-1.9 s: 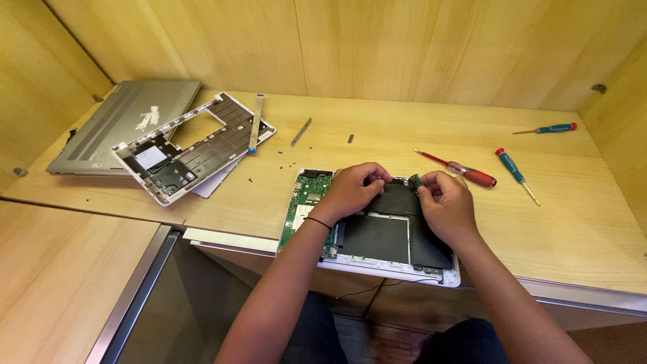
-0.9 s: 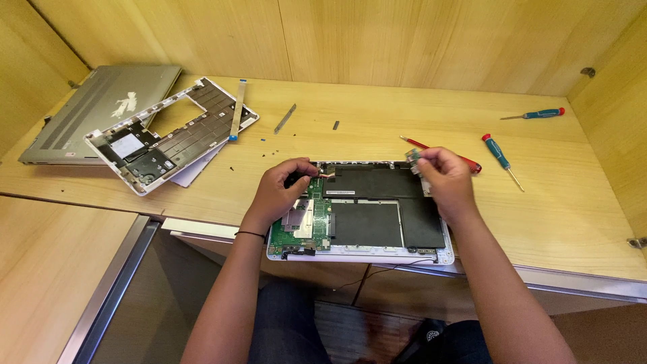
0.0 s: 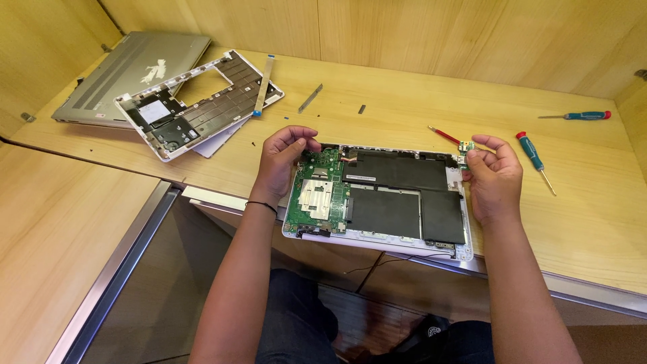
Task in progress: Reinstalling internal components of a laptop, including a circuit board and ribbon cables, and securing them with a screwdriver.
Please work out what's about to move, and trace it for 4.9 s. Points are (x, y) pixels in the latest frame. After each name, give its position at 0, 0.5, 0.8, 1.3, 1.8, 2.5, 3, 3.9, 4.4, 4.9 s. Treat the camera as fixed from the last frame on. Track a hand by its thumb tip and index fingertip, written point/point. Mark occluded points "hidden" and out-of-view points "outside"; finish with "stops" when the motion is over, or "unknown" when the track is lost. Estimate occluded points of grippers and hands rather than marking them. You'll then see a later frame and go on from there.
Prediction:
left hand: (305, 140)/(313, 131) (304, 141)/(311, 131) (304, 140)/(312, 132) (305, 139)/(312, 131) (304, 140)/(312, 131) (308, 141)/(315, 132) (304, 168)/(313, 155) (263, 163)/(267, 160) (270, 159)/(274, 156) (277, 159)/(282, 156)
right hand: (470, 152)/(478, 138) (461, 164)/(475, 132) (459, 166)/(476, 129) (465, 163)/(480, 127) (466, 162)/(476, 135) (469, 160)/(479, 135) (468, 158)/(474, 137) (471, 153)/(469, 145) (476, 152)/(477, 146) (480, 153)/(481, 145)

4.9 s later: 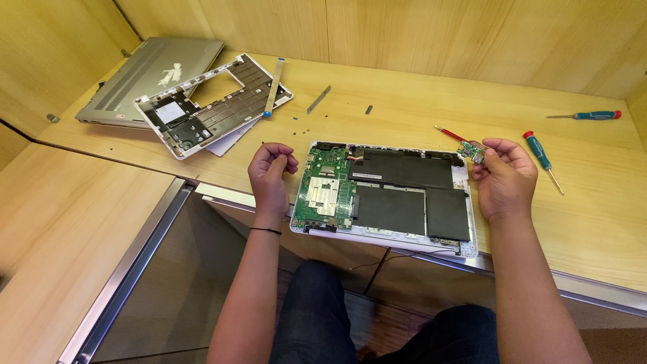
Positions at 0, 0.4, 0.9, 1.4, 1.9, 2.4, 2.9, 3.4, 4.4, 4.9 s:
small green circuit board: (471, 152) (465, 155) (467, 157) (464, 156) (465, 156) (463, 156) (463, 156) (469, 164) (516, 167) (512, 175)
left hand: (285, 155)/(290, 153) (313, 164)/(319, 159) (326, 205)/(336, 201) (269, 159)/(275, 149) (263, 141)/(274, 134) (262, 137)/(274, 133) (259, 143)/(271, 130) (266, 144)/(277, 135) (269, 144)/(278, 141) (272, 146)/(279, 143)
right hand: (485, 150)/(486, 143) (479, 151)/(479, 144) (482, 149)/(483, 143) (477, 154)/(482, 144) (472, 159)/(479, 145) (470, 159)/(476, 145) (471, 158)/(476, 145) (483, 149)/(484, 144) (520, 150)/(519, 142) (543, 143)/(512, 141)

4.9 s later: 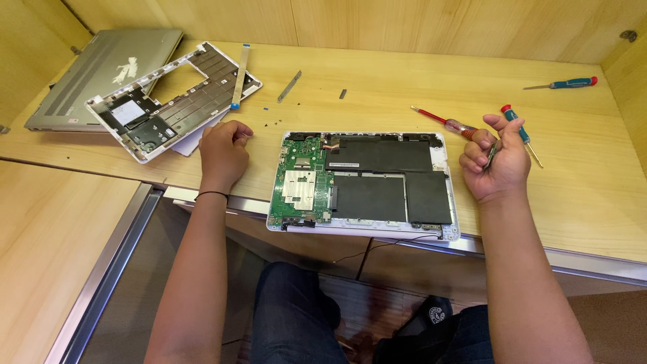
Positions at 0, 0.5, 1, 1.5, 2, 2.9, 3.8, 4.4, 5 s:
small green circuit board: (491, 154) (463, 159) (463, 160) (461, 155) (462, 149) (452, 142) (458, 146) (469, 159) (468, 156)
left hand: (244, 141)/(250, 137) (245, 140)/(251, 138) (245, 141)/(251, 138) (247, 140)/(249, 135) (246, 138)/(246, 132) (245, 140)/(247, 135) (241, 137)/(249, 133) (265, 156)/(270, 147) (267, 167)/(287, 158)
right hand: (521, 119)/(490, 118) (487, 121)/(469, 116) (503, 117)/(472, 115) (475, 154)/(472, 112) (471, 154)/(480, 112) (456, 141)/(468, 120) (461, 138)/(469, 124) (463, 133)/(466, 123) (464, 132)/(464, 127)

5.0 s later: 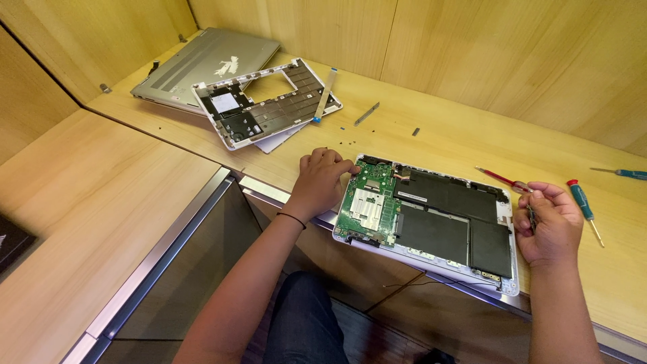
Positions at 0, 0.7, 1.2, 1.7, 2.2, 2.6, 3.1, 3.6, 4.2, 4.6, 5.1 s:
small green circuit board: (531, 214) (521, 194) (521, 192) (522, 190) (517, 194) (491, 202) (422, 247) stops
left hand: (336, 178)/(356, 175) (334, 182)/(356, 155) (336, 182)/(355, 169) (372, 257)/(375, 258) (360, 264)/(369, 266) (362, 281)/(375, 277) (372, 282)/(386, 271) (386, 279)/(405, 252) (388, 278)/(411, 250) (390, 279)/(412, 249) (388, 277)/(404, 249)
right hand: (532, 192)/(533, 187) (514, 202)/(527, 185) (518, 197)/(531, 183) (518, 194)/(530, 183) (517, 196)/(526, 184) (487, 212)/(494, 195) (427, 251)/(423, 245) (426, 249)/(422, 244) (421, 247)/(415, 242) (456, 255)/(449, 245) (437, 263)/(429, 251)

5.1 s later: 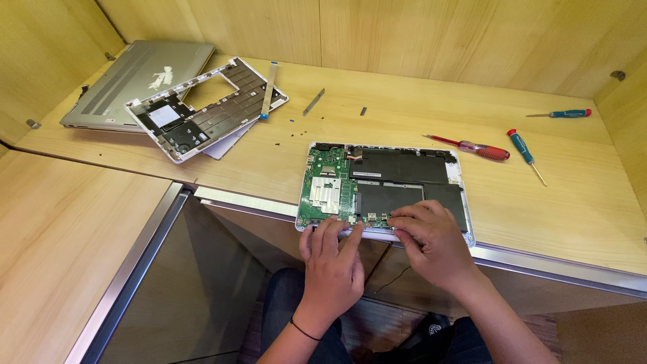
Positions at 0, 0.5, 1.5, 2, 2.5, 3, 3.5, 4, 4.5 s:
small green circuit board: (378, 220) (370, 223) (372, 220) (371, 220) (486, 178) (486, 189) stops
left hand: (352, 256)/(361, 226) (326, 255)/(340, 233) (314, 257)/(329, 247) (309, 259)/(329, 249) (305, 259)/(323, 249) (317, 245)/(319, 232) (318, 234)/(325, 225) (306, 225)/(306, 221) (309, 215)/(308, 212)
right hand: (397, 232)/(388, 223) (380, 237)/(382, 230) (383, 226)/(372, 211) (380, 227)/(371, 213) (494, 189)/(493, 174) (494, 201)/(493, 187) stops

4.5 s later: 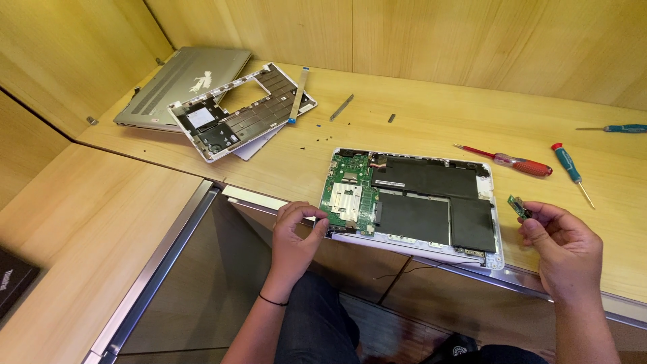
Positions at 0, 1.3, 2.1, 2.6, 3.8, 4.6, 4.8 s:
small green circuit board: (519, 207) (522, 209) (520, 209) (514, 208) (503, 212) (529, 217) (531, 220)
thin black antenna wire: (418, 268) (418, 268) (418, 268) (418, 268) (422, 260) (420, 247) (422, 244)
left hand: (326, 221)/(325, 217) (315, 244)/(314, 223) (311, 238)/(313, 226) (318, 249)/(314, 224) (374, 282)/(375, 278) (368, 255)/(371, 252) (374, 265)/(379, 262)
right hand: (527, 221)/(529, 205) (535, 219)/(531, 204) (532, 218)/(529, 205) (526, 219)/(522, 206) (515, 223)/(511, 210) (534, 227)/(542, 215) (535, 230)/(548, 211)

